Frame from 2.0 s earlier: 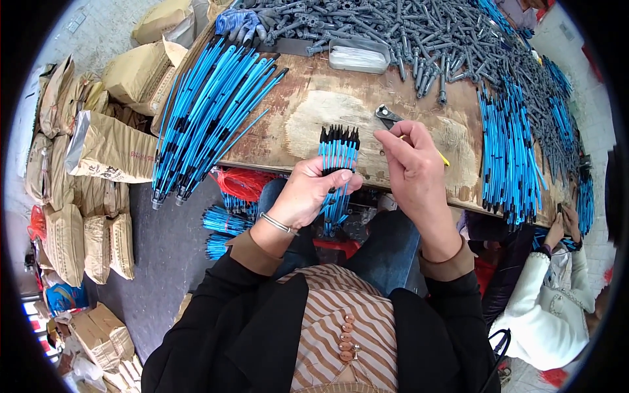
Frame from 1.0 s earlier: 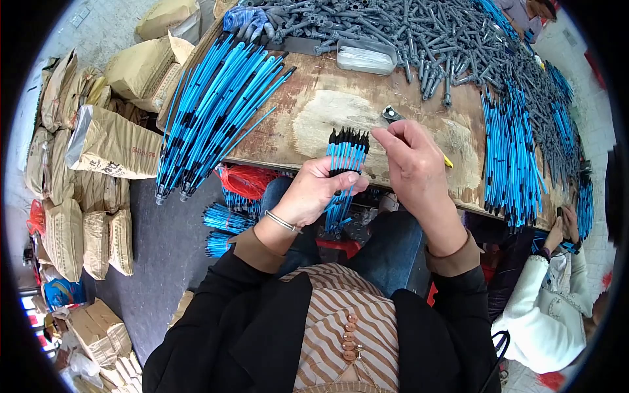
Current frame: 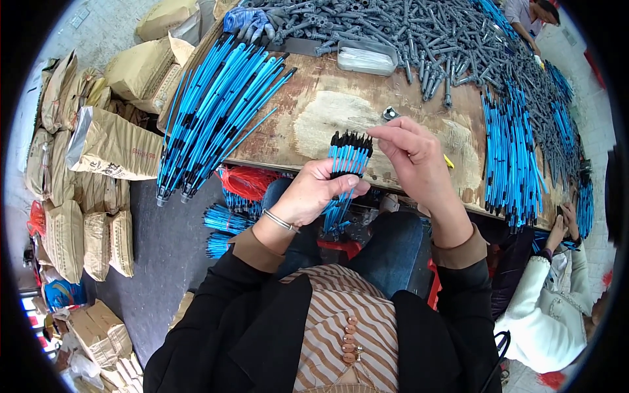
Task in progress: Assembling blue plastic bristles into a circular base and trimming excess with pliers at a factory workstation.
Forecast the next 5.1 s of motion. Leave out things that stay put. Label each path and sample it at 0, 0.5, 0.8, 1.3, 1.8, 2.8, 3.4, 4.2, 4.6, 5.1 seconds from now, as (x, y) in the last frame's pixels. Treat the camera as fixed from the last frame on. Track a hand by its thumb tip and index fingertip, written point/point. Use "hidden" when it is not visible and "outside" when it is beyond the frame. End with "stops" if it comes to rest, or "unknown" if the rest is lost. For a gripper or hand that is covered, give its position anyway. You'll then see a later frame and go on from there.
bundle of blue ribs with black tips: (346, 176) (345, 176) (345, 175) (346, 177) (346, 176) (341, 189) (344, 189) stops
thin metal wire: (366, 135) (363, 134) (361, 134) (364, 139) (356, 158) (343, 191) (340, 183) stops
thin metal wire: hidden hidden hidden hidden hidden (372, 59) (394, 164) (390, 159) (389, 157) (381, 162)
left hand: (353, 183)/(360, 171) (353, 184)/(362, 173) (352, 183)/(362, 171) (354, 187)/(364, 173) (353, 188)/(363, 176) (353, 201)/(367, 189) stops
right hand: (383, 147)/(372, 134) (383, 143)/(369, 135) (385, 147)/(372, 137) (381, 145)/(371, 138) (387, 125)/(381, 92) (390, 59)/(385, 60) (416, 183)/(405, 168) (415, 180)/(404, 164) (414, 173)/(404, 158) (403, 178)/(393, 164)

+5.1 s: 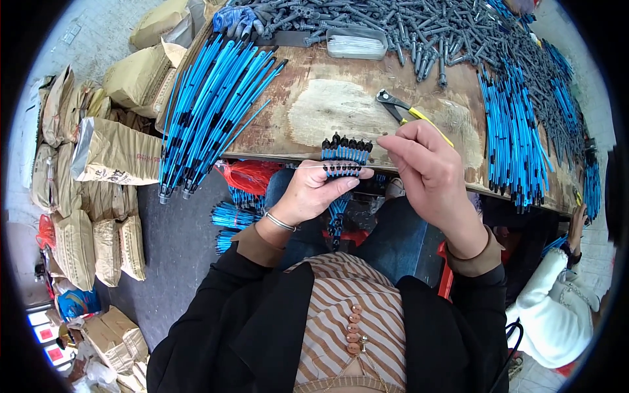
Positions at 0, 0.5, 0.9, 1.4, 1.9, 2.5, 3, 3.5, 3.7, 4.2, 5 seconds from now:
bundle of blue ribs with black tips: (342, 175) (334, 172) (328, 169) (331, 168) (335, 166) (333, 169) (332, 168) (326, 170) (323, 169) (331, 171) (330, 175)
thin metal wire: (336, 167) (329, 163) (323, 160) (328, 158) (334, 157) (332, 160) (332, 159) (324, 161) stops
thin metal wire: (371, 141) (363, 139) (354, 133) (357, 136) (355, 135) (346, 135) (341, 135) (331, 141) (327, 138) (333, 142) (330, 148)
left hand: (351, 184)/(365, 169) (346, 182)/(358, 168) (342, 180)/(352, 166) unknown
right hand: (395, 157)/(383, 142) (386, 153)/(375, 140) (376, 143)/(367, 133) (374, 154)/(366, 139) (374, 151)/(366, 135) (365, 150)/(352, 134) (367, 150)/(346, 131) (363, 150)/(338, 136) (356, 151)/(335, 135) (363, 154)/(340, 136) (352, 162)/(335, 147)

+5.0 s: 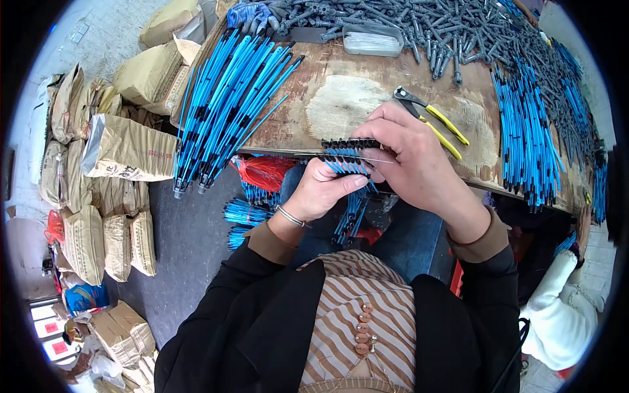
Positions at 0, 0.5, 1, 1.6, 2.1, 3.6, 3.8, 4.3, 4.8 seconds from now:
bundle of blue ribs with black tips: (350, 170) (350, 173) (353, 174) (352, 176) (357, 166) (361, 205) (358, 193) (349, 190) (360, 194)
thin metal wire: (347, 157) (345, 161) (342, 162) (341, 168) (355, 158) (348, 275) (321, 253) (315, 247) (342, 262)
thin metal wire: (351, 142) (349, 147) (352, 148) (352, 150) (360, 136) (367, 243) (362, 222) (341, 217) (365, 225)
left hand: (362, 181)/(370, 171) (363, 184)/(371, 171) (365, 184)/(371, 170) (366, 186)/(374, 173) (370, 178)/(382, 165) (367, 228)/(384, 218) (365, 214)/(381, 209) (356, 219)/(373, 210) (358, 223)/(374, 212)
right hand: (373, 157)/(357, 142) (371, 160)/(357, 146) (371, 160)/(361, 144) (375, 158)/(359, 145) (402, 149)/(394, 104) (417, 40)/(415, 36) (392, 36)/(388, 34) (378, 36)/(380, 40) (428, 166)/(421, 157)

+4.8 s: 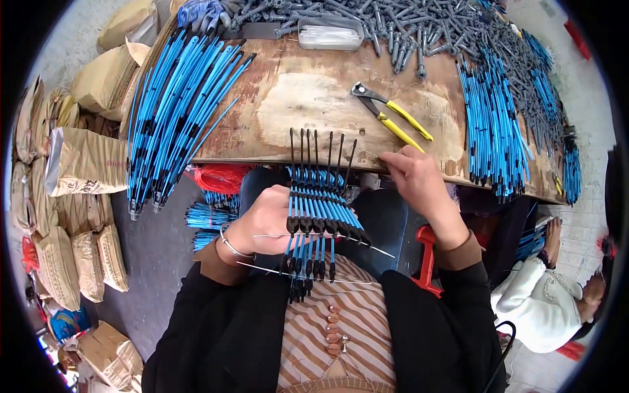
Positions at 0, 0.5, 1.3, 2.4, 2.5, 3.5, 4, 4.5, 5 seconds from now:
thin metal wire: (307, 276) (307, 284) (302, 280) (307, 279) (307, 279) (311, 275) (310, 270) (309, 269) (303, 263)
thin metal wire: (374, 157) (367, 149) (345, 133) (336, 130) (338, 131) (329, 131) (339, 131) (337, 129) (332, 125)
left hand: (319, 234)/(334, 221) (316, 235)/(329, 222) (311, 237)/(326, 226) (312, 236)/(325, 227) (312, 237)/(325, 228) (316, 238)/(329, 230) (321, 238)/(334, 229) (319, 236)/(333, 234) (324, 231)/(332, 229)
right hand: (389, 165)/(381, 156) (385, 160)/(378, 152) (365, 138)/(356, 134) (364, 142)/(352, 138) (366, 142)/(354, 139) (360, 140)/(348, 137) (367, 141)/(356, 139) (364, 140)/(353, 137) (363, 136)/(351, 135)

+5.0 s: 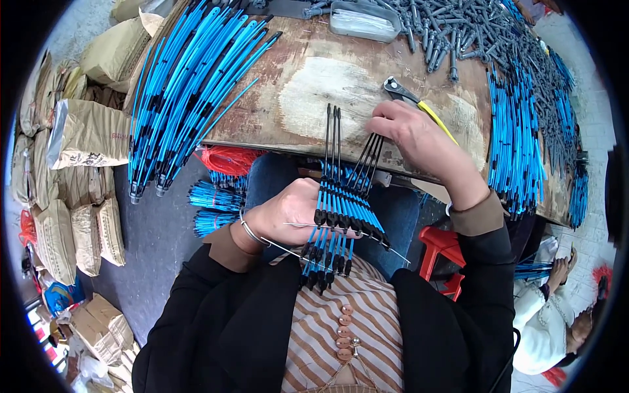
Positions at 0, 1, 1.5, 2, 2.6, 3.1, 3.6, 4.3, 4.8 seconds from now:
bundle of blue ribs with black tips: (344, 201) (340, 204) (340, 204) (340, 206) (342, 206) (340, 207) (344, 206) (344, 198) (354, 273)
thin metal wire: (316, 264) (310, 266) (312, 267) (313, 268) (316, 267) (314, 269) (314, 267) (314, 260) (319, 337)
thin metal wire: (349, 230) (342, 234) (342, 235) (344, 236) (346, 235) (342, 236) (347, 236) (343, 226) (355, 322)
thin metal wire: (360, 118) (361, 120) (352, 115) (361, 118) (353, 116) (354, 115) (358, 113) (352, 111) (332, 186)
left hand: (342, 233)/(351, 232) (336, 232)/(348, 228) (337, 232)/(350, 228) (341, 235)/(351, 231) (343, 238)/(356, 232) (338, 237)/(352, 232) (340, 236)/(353, 231) (340, 228)/(354, 222) (342, 287)/(361, 288)
right hand: (392, 134)/(379, 131) (390, 135)/(382, 132) (380, 132)/(367, 127) (385, 136)/(374, 131) (380, 136)/(369, 130) (378, 136)/(371, 130) (382, 135)/(376, 130) (377, 129)/(360, 120) (385, 186)/(366, 175)

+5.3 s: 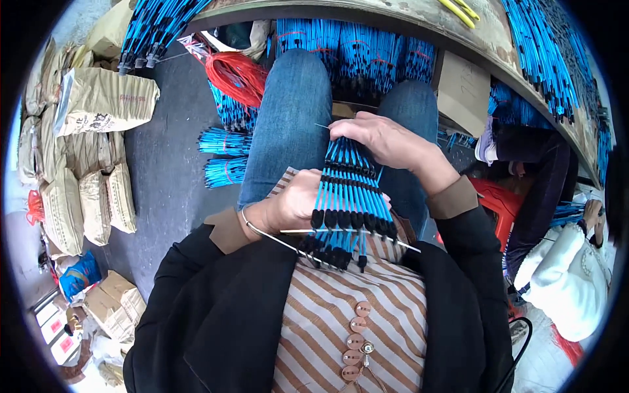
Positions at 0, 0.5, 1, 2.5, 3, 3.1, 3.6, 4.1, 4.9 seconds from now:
bundle of blue ribs with black tips: (348, 195) (362, 171) (371, 160) (380, 100) (376, 79) (373, 78) (369, 93) (377, 82) (366, 85)
thin metal wire: (300, 252) (343, 178) (368, 158) (400, 82) (384, 70) (382, 73) (365, 71) (373, 65) (364, 62)
thin metal wire: (352, 232) (396, 156) (400, 132) (397, 74) (389, 57) (386, 60) (381, 76) (386, 71) (377, 63)
left hand: (350, 214)/(369, 205) (371, 193)/(393, 182) (381, 176)/(400, 165) (369, 91)/(384, 63) (348, 52)/(349, 42) (344, 51)/(344, 46) (330, 33)/(334, 8) unknown
right hand: (360, 143)/(339, 134) (362, 136)/(350, 130) (366, 137)/(352, 127) (348, 104)/(377, 72) (348, 89)/(366, 71) (348, 89)/(367, 74) (348, 92)/(369, 76) (361, 81)/(374, 72) (347, 87)/(368, 68)

